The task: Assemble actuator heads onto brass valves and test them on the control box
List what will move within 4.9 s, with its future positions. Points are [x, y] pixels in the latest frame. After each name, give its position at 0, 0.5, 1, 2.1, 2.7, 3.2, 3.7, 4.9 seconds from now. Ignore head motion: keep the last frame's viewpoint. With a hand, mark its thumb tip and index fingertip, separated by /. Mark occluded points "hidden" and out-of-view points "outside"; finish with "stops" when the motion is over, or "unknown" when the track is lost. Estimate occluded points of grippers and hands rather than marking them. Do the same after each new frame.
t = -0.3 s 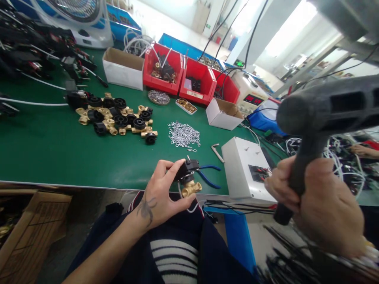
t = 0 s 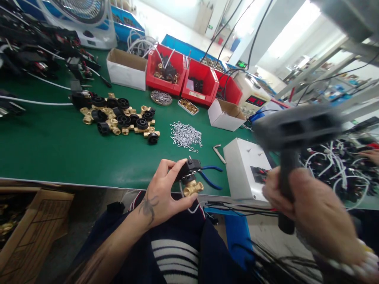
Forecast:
dark grey rubber mallet: [293, 146] [279, 156] [221, 173] [238, 170] [205, 159] [203, 154] [276, 158] [218, 180]
left hand: [192, 190]/[188, 160] [192, 190]/[188, 160] [192, 190]/[188, 160] [194, 191]/[189, 160] [198, 194]/[195, 166] [199, 193]/[196, 164] [198, 190]/[190, 179] [197, 189]/[190, 181]
right hand: [279, 169]/[266, 192] [265, 177]/[257, 196] [234, 187]/[244, 206] [244, 184]/[248, 206] [201, 181]/[201, 177] [195, 177]/[203, 180] [246, 178]/[232, 180] [239, 188]/[248, 211]

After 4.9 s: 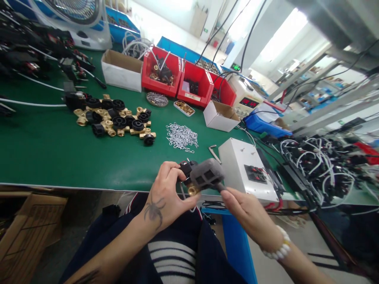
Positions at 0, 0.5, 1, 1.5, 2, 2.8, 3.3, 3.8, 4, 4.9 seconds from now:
dark grey rubber mallet: [213, 179] [260, 167] [212, 180] [235, 171] [243, 167] [209, 177] [235, 121] [207, 122] [210, 125] [210, 125]
black actuator head with brass valve: [187, 175] [191, 176] [186, 175] [191, 177] [190, 175] [184, 175] [190, 175] [190, 179] [191, 179] [224, 190]
left hand: [193, 189]/[186, 181] [194, 189]/[185, 181] [194, 189]/[184, 181] [193, 189]/[183, 181] [193, 189]/[183, 181] [193, 188]/[182, 181] [192, 189]/[182, 181] [191, 191]/[184, 180] [192, 194]/[183, 181] [209, 193]/[210, 177]
right hand: [233, 187]/[242, 209] [250, 179]/[248, 205] [233, 186]/[241, 208] [240, 181]/[246, 204] [236, 178]/[241, 204] [221, 182]/[233, 204] [230, 142]/[234, 153] [218, 128]/[217, 119] [208, 149]/[205, 135] [231, 198]/[228, 172]

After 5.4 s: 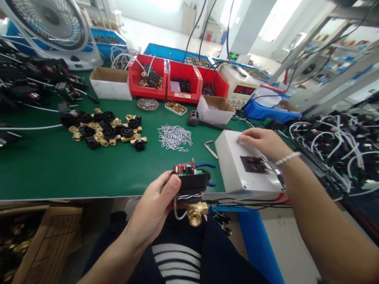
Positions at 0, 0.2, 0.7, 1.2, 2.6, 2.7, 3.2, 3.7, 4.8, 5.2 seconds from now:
black actuator head with brass valve: [191, 189] [189, 188] [193, 197] [197, 201] [187, 190] [187, 190] [185, 187] [179, 185] [157, 201] [161, 198]
left hand: [180, 170]/[191, 175] [178, 172]/[190, 177] [211, 205]/[193, 179] [214, 227]/[195, 182] [176, 173]/[190, 170] [176, 174]/[189, 170] [170, 168]/[185, 168] [168, 172]/[185, 176] [159, 183]/[186, 188] [161, 183]/[187, 185]

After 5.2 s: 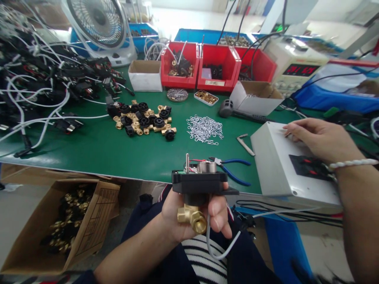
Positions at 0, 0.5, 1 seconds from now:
black actuator head with brass valve: [199, 191] [221, 180] [227, 185]
left hand: [202, 176]/[226, 181] [213, 167]/[214, 163] [225, 174]/[217, 168]

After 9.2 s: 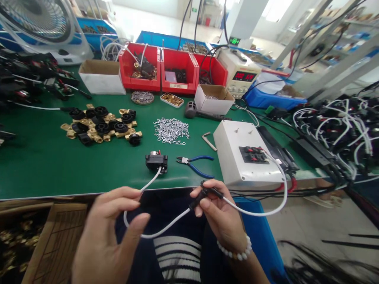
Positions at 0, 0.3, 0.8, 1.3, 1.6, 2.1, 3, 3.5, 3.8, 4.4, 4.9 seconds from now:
black actuator head with white lead: [156, 162] [156, 161] [157, 161] [157, 159] [156, 160] [156, 165] [179, 192] [181, 195] [179, 196] [183, 199] [176, 195]
white test cable with black connector: [272, 212] [280, 214] [293, 187] [286, 183] [285, 187] [243, 193] stops
left hand: [146, 212]/[133, 201] [196, 203]/[200, 198] [194, 206]/[209, 204] [193, 206]/[196, 202] [191, 202]/[197, 202] [168, 164]/[155, 152] [191, 216]/[175, 164] [193, 223]/[176, 165] [191, 213]/[179, 174] [187, 204]/[187, 185] [190, 220]/[172, 167]
right hand: [202, 199]/[205, 186] [228, 189]/[215, 177] [246, 193]/[230, 192] [234, 192]/[225, 191] [229, 199]/[220, 194] [198, 209]/[201, 223] [240, 125]/[236, 130] [236, 129]/[236, 132] [244, 121]/[243, 118] [194, 187]/[179, 168] [191, 228]/[178, 165]

